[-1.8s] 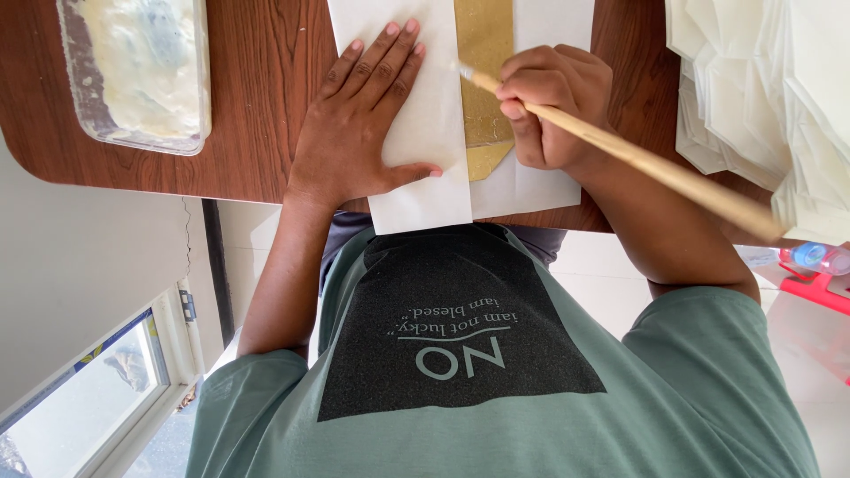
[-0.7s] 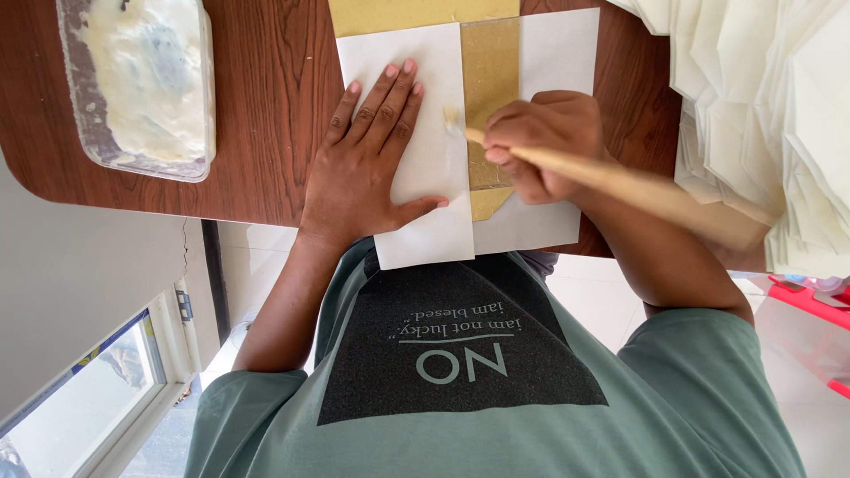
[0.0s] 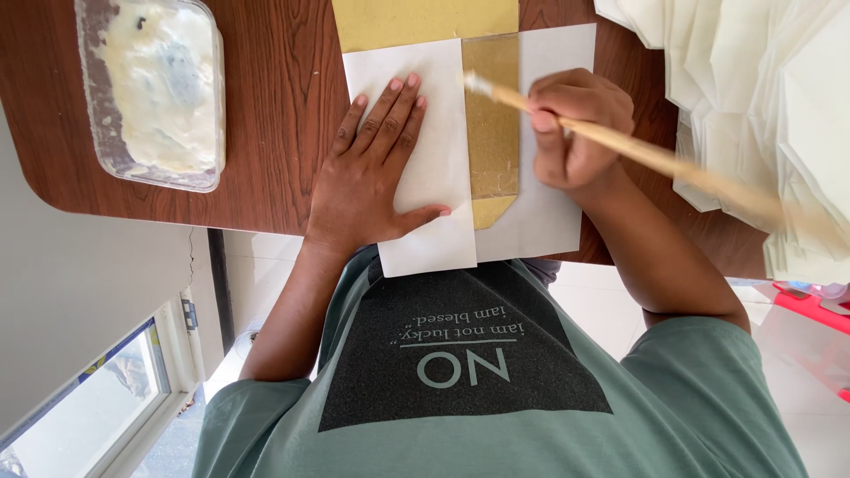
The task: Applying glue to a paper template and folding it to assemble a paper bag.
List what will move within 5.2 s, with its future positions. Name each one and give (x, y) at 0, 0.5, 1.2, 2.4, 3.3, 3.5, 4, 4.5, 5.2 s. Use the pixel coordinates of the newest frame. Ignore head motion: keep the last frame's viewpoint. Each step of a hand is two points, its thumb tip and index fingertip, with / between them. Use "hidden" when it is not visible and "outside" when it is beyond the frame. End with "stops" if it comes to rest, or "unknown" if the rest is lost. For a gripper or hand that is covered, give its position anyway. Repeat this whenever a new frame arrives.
wooden glue brush: (651, 157) (590, 143) (668, 122) (641, 139) (627, 145) (651, 122) (608, 151) (623, 142) (627, 110)
left hand: (455, 205)/(424, 99) (459, 204)/(426, 98) (456, 206)/(426, 98) (457, 211)/(425, 102) (462, 199)/(436, 67) stops
right hand: (540, 111)/(535, 110) (509, 90)/(513, 89) (545, 92)/(543, 96) (553, 91)/(541, 82) (527, 96)/(511, 80) (526, 124)/(509, 116) (519, 104)/(505, 94) (508, 121)/(499, 127) (522, 66)/(517, 66)

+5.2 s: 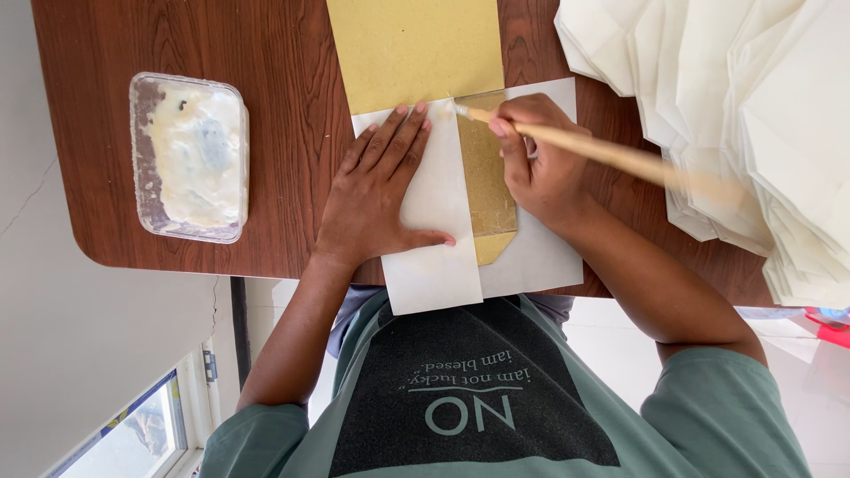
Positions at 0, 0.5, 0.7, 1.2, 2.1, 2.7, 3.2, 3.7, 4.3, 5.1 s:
wooden glue brush: (598, 150) (598, 169) (595, 213) (575, 213) (598, 86) (642, 99) (489, 182) (333, 228) (366, 227) (581, 208)
clear plastic glue tub: (189, 158) (189, 158) (189, 158) (189, 158) (189, 158) (189, 158) (215, 170) (205, 172) (206, 172) (190, 188)
left hand: (459, 247)/(431, 125) (462, 249)/(430, 124) (464, 252)/(431, 125) (459, 255)/(428, 123) (455, 246)/(440, 145) (257, 219)/(90, 216) (255, 217)/(140, 226) (253, 215)/(148, 220) (262, 210)/(151, 210) (351, 256)/(333, 218)
right hand: (500, 119)/(496, 118) (498, 205)/(488, 218) (496, 195)/(492, 192) (484, 193)/(486, 193) (559, 91)/(533, 110) (577, 97)/(592, 100) (468, 184)/(495, 161) (300, 220)/(298, 211) (333, 221)/(339, 211) (625, 214)/(582, 200)

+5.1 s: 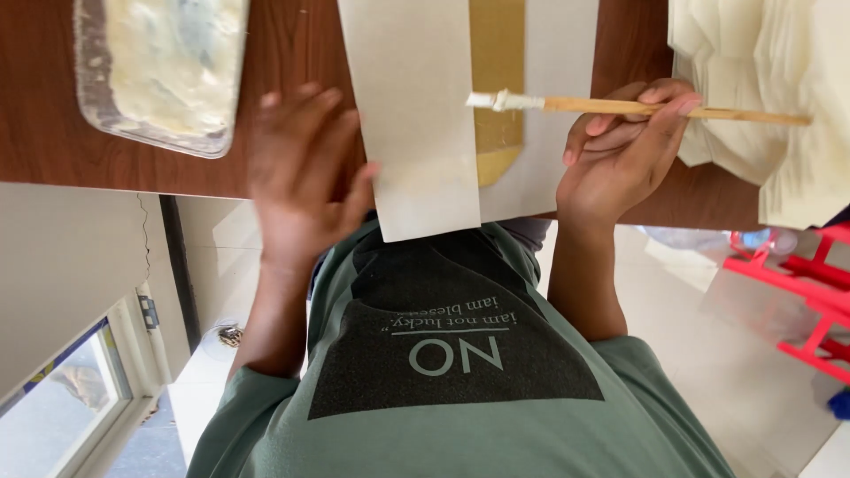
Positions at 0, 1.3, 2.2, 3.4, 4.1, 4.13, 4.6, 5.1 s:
wooden glue brush: (637, 109) (655, 169) (629, 253) (627, 271) (596, 265) (601, 255) (595, 253) (641, 253)
left hand: (374, 163)/(351, 118) (445, 155)/(432, 78) (446, 155)/(430, 80) (452, 149)/(432, 51) stops
right hand: (693, 111)/(635, 102) (607, 158)/(582, 147) (576, 238)/(546, 216) (569, 255)/(550, 231) (541, 243)/(523, 219) (541, 239)/(522, 218) (542, 232)/(521, 208) (583, 234)/(551, 212)

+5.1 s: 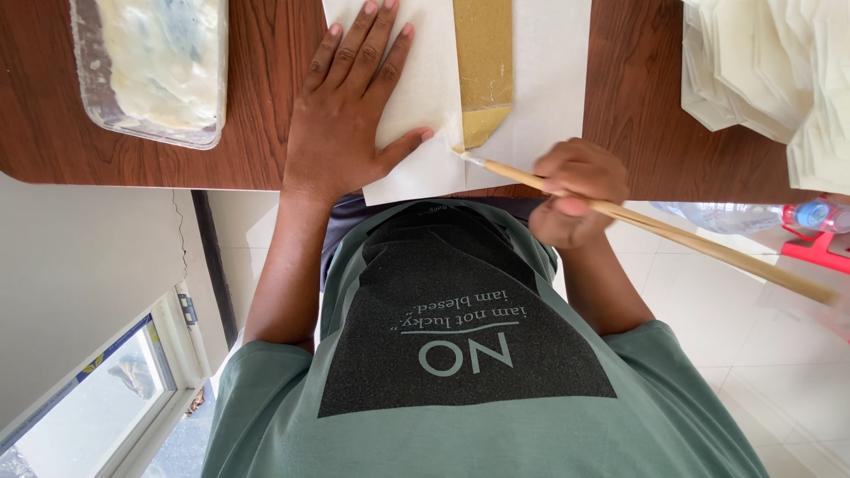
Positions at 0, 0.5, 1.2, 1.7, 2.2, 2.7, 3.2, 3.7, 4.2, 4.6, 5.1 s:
wooden glue brush: (640, 222) (649, 206) (602, 206) (625, 206) (619, 211) (639, 258) (617, 284) (661, 222) (390, 77) (145, 50) (116, 22)
white paper bag sheet: (458, 72) (458, 71) (457, 72) (456, 72) (457, 74) (457, 75) (459, 75) (460, 70) (458, 46) stops
left hand: (438, 125)/(411, 25) (438, 124)/(410, 26) (434, 117)/(410, 23) (433, 118)/(410, 24) (422, 110)/(413, 24) (422, 107)/(409, 22) (425, 110)/(412, 25) (418, 109)/(415, 30) (270, 145)/(263, 155) (90, 132)/(99, 138) (82, 96)/(78, 102)
right hand: (573, 204)/(545, 185) (597, 203)/(556, 199) (540, 181)/(516, 166) (567, 182)/(533, 163) (558, 181)/(537, 160) (571, 233)/(550, 220) (562, 253)/(542, 229) (604, 213)/(579, 202) (359, 96)/(354, 93) outside outside

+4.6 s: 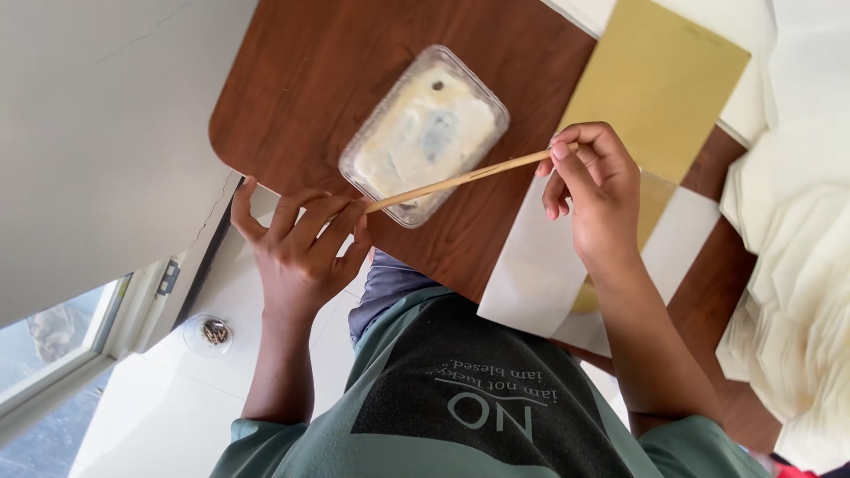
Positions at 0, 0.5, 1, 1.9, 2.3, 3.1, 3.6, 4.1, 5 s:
wooden glue brush: (445, 183) (421, 142) (434, 151) stops
white paper bag sheet: (595, 252) (595, 252) (595, 252) (593, 252) (593, 253) (594, 255) (566, 248) (565, 247) (571, 250)
left hand: (357, 202)/(360, 208) (351, 163)/(348, 168) (555, 285)/(559, 255) (566, 299)/(609, 192) (565, 301)/(612, 197) (564, 302)/(607, 197) (559, 303)/(605, 198) (565, 305)/(609, 198) (558, 304)/(603, 201)
right hand: (556, 146)/(557, 153) (535, 107)/(532, 101) (666, 250)/(667, 228) (638, 264)/(650, 229) (637, 264)/(651, 229) (690, 267)/(721, 251) (616, 238)/(633, 253) (608, 226)/(624, 248) (660, 246)/(664, 219)

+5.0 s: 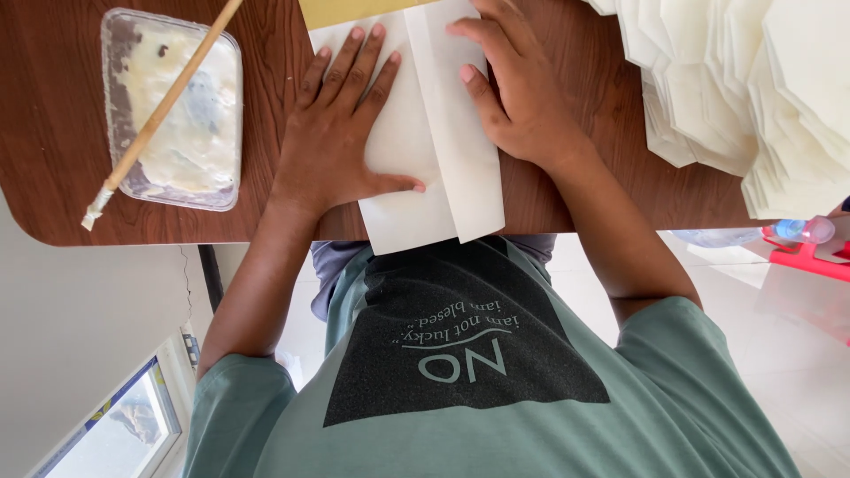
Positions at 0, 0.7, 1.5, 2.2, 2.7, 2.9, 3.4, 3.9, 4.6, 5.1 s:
left hand: (430, 188)/(397, 53) (425, 193)/(392, 58) (435, 241)/(425, 169) (402, 234)/(420, 211) (362, 231)/(398, 187) (377, 229)/(392, 176) (407, 194)/(399, 173) (410, 153)/(395, 152) (432, 129)/(413, 135) (403, 129)/(401, 135)
right hand: (466, 63)/(454, 30) (443, 225)/(427, 159) (482, 172)/(477, 165) (496, 151)/(489, 156) (492, 162)/(483, 155) (474, 175)/(470, 156) (473, 165)/(485, 169) (438, 152)/(457, 152) (433, 136)/(444, 150) (437, 134)/(444, 146)

